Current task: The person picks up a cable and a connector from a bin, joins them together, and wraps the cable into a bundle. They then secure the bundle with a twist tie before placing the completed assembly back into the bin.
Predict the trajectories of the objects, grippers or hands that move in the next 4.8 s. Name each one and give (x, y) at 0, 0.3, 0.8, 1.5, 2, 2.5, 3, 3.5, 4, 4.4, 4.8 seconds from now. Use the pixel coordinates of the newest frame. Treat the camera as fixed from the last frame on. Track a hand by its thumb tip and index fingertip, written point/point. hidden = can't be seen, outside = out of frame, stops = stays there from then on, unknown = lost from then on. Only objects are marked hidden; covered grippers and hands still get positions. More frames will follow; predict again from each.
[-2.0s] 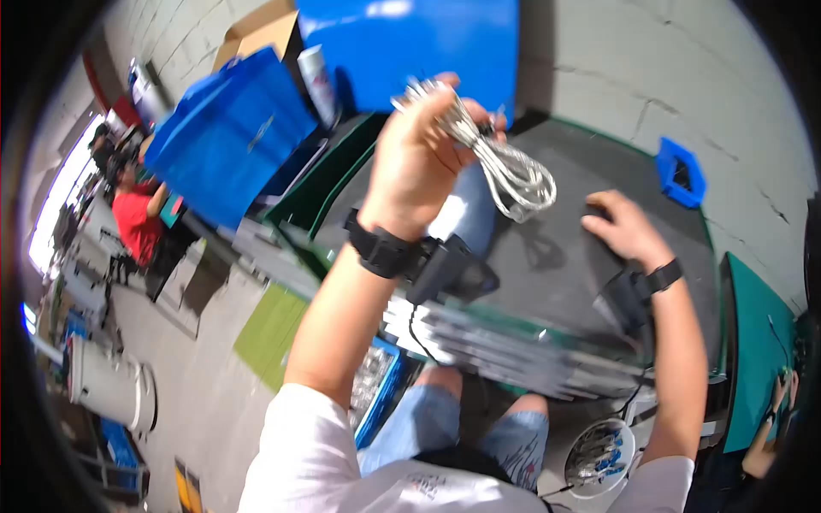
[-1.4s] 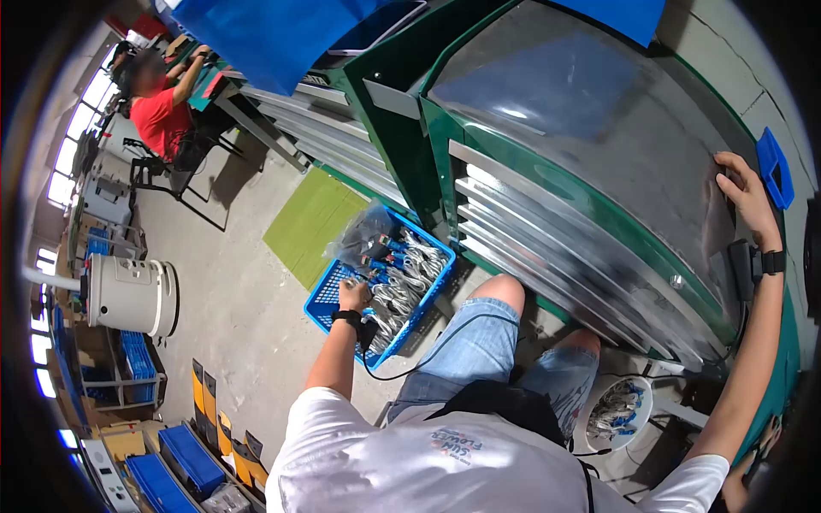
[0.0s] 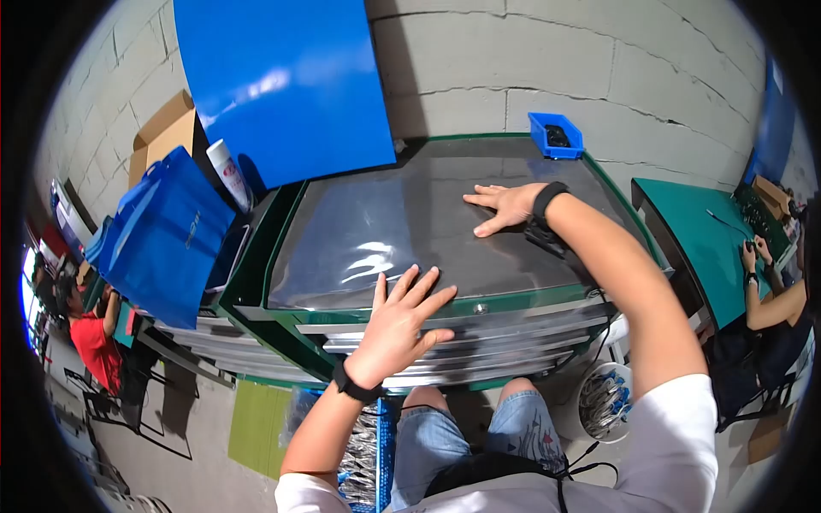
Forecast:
coiled silver cable with blue connector: hidden hidden hidden (615, 394) (710, 321) (506, 147) (494, 161) (486, 166) (491, 189) (494, 189) (504, 183)
red and green terminal adapter board: hidden hidden hidden hidden hidden (432, 206) (442, 158) (448, 163) (473, 183) (481, 198) (456, 166)
left hand: (450, 334)/(452, 290) (463, 324)/(459, 278) (497, 297)/(491, 263) (525, 299)/(500, 255) (514, 297)/(495, 249) (439, 139)/(464, 162) (447, 153)/(454, 159) (454, 165)/(455, 149) (463, 198)/(474, 162) (467, 214)/(483, 182) (457, 172)/(458, 153)
right hand: (479, 237)/(470, 197) (513, 244)/(500, 203) (656, 359)/(656, 359) (613, 394)/(611, 402) (708, 312)/(701, 308) (503, 160)/(517, 164) (489, 171)/(488, 146) (480, 173)/(482, 156) (482, 208)/(475, 193) (482, 220)/(472, 204) (478, 192)/(480, 174)

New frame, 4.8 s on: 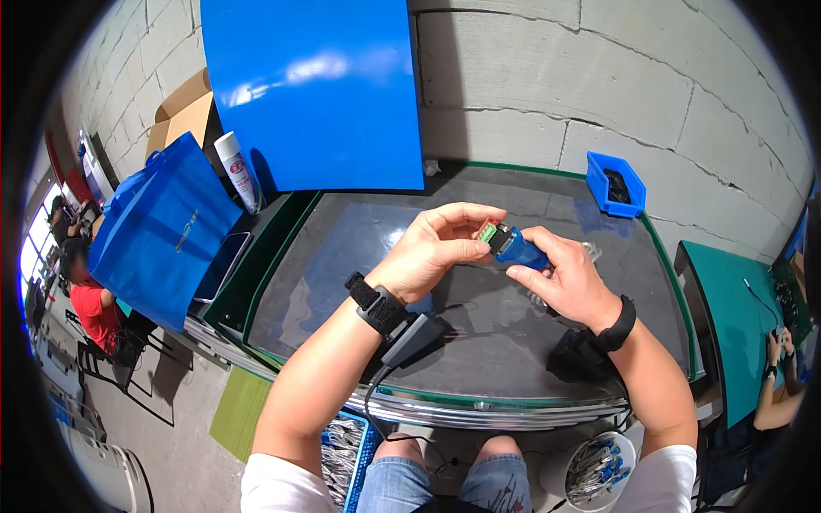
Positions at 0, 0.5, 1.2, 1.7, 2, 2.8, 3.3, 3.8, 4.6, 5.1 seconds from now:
coiled silver cable with blue connector: (552, 265) (551, 274) (547, 289) (535, 272) (535, 276) (535, 290) (536, 291) (532, 284) (531, 242) (544, 260)
red and green terminal adapter board: (493, 235) (488, 236) (421, 199) (482, 241) (492, 244) (491, 249) (490, 246) (491, 235) (444, 204) (423, 214)
left hand: (492, 247)/(499, 213) (484, 231)/(487, 215) (423, 191)/(435, 186) (473, 227)/(489, 213) (479, 240)/(489, 218) (487, 250)/(489, 227) (489, 248)/(489, 228) (500, 250)/(502, 225) (483, 223)/(492, 204) (475, 221)/(472, 220)
right hand: (514, 271)/(522, 245) (511, 270)/(524, 258) (516, 281)/(523, 270) (515, 283)/(515, 266) (514, 288)/(516, 269) (511, 290)/(515, 267) (512, 288)/(515, 268) (507, 281)/(512, 262) (527, 261)/(524, 241) (553, 228)/(529, 231)

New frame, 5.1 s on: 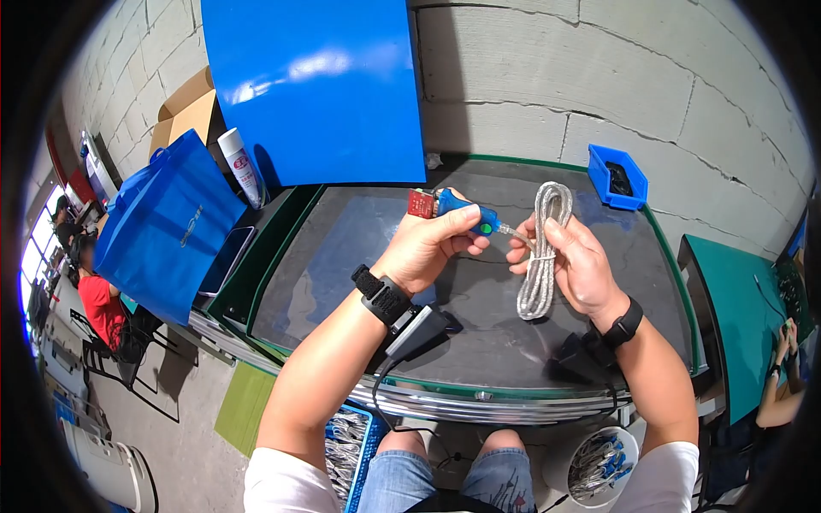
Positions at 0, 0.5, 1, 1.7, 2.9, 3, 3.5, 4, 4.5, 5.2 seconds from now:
coiled silver cable with blue connector: (543, 249) (517, 250) (507, 241) (504, 249) (474, 235) (472, 232) (474, 225) (475, 227) (479, 228) (471, 216)
red and green terminal adapter board: (422, 204) (430, 178) (451, 154) (515, 155) (472, 148) (465, 145) (428, 129) (412, 140) (416, 159) hidden
left hand: (473, 210)/(470, 209) (511, 259)/(518, 232) (503, 252)/(514, 229) (513, 276)/(528, 243) (493, 237)/(491, 228) (491, 232)/(488, 223) (500, 238)/(491, 216) (496, 243)/(486, 222) (491, 229)/(498, 220) (487, 236)/(483, 201)
right hand: (551, 217)/(527, 221) (519, 244)/(530, 206) (537, 229)/(530, 198) (541, 226)/(525, 221) (536, 244)/(544, 235) (536, 246)/(543, 236) (532, 242)/(537, 242) (535, 251)/(539, 238) (526, 249)/(534, 227) (524, 254)/(515, 245)

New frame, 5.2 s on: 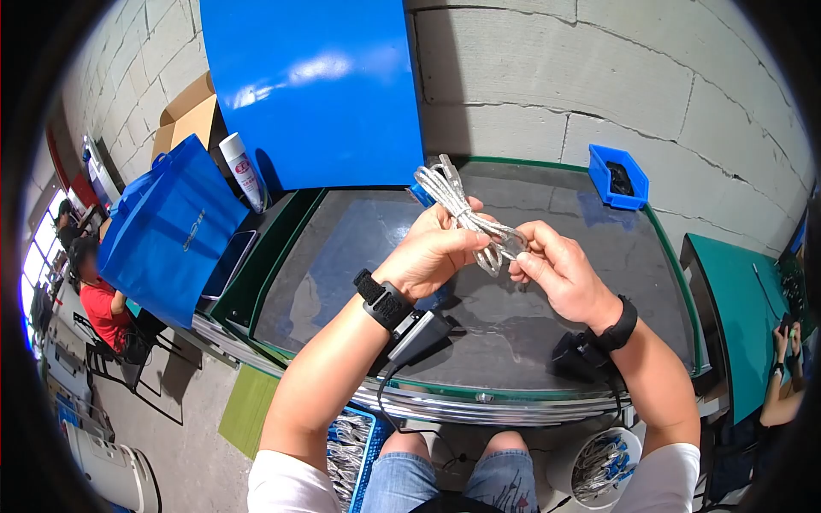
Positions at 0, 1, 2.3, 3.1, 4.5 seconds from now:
coiled silver cable with blue connector: (470, 218) (473, 231) (491, 243) (492, 259) (495, 237)
red and green terminal adapter board: hidden (411, 215) (369, 206) (401, 192) (428, 262)
left hand: (485, 238)/(482, 203) (486, 226)/(488, 218) (482, 210)/(480, 208) (501, 228)/(489, 237) (508, 252)/(498, 226)
right hand: (522, 255)/(513, 247) (513, 275)/(517, 258) (502, 273)/(502, 251) (514, 264)/(517, 256) (522, 253)/(530, 255)

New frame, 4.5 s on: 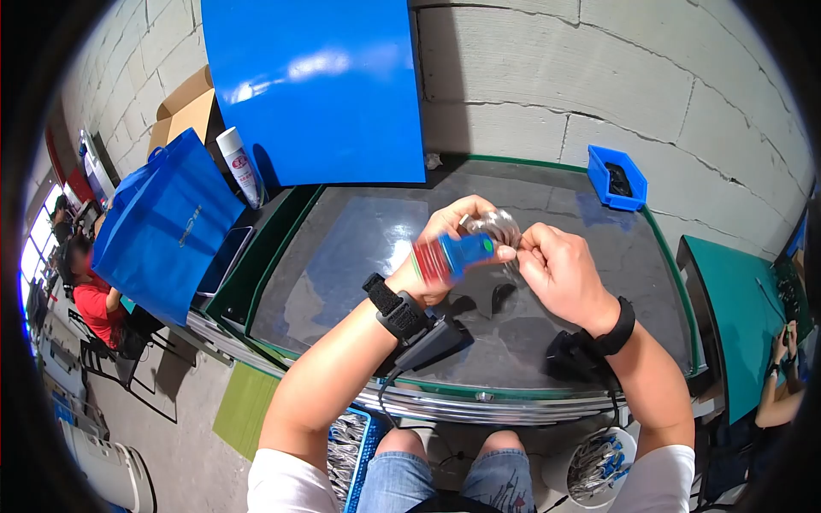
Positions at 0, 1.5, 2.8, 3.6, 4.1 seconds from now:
coiled silver cable with blue connector: (498, 236) (502, 243) (496, 228) (398, 216) (261, 452)
red and green terminal adapter board: (430, 260) (387, 201) (383, 203) (395, 123) (231, 420)
left hand: (511, 251)/(501, 225) (493, 225)/(495, 202) (468, 200)/(485, 188) (395, 182)/(421, 173) (259, 444)/(259, 444)
right hand: (525, 252)/(532, 254) (512, 251)/(508, 241) (517, 262)/(510, 253) (512, 262)/(508, 258) (509, 256)/(506, 259)

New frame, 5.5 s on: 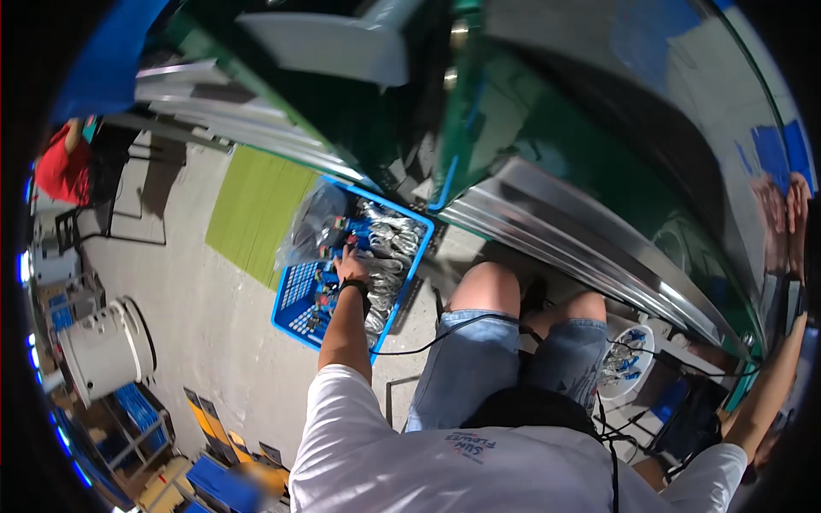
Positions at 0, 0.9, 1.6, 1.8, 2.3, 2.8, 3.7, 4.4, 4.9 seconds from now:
left hand: (359, 262)/(357, 248) (383, 249)/(385, 243) (740, 359)/(760, 320) (764, 371)/(780, 339) unknown

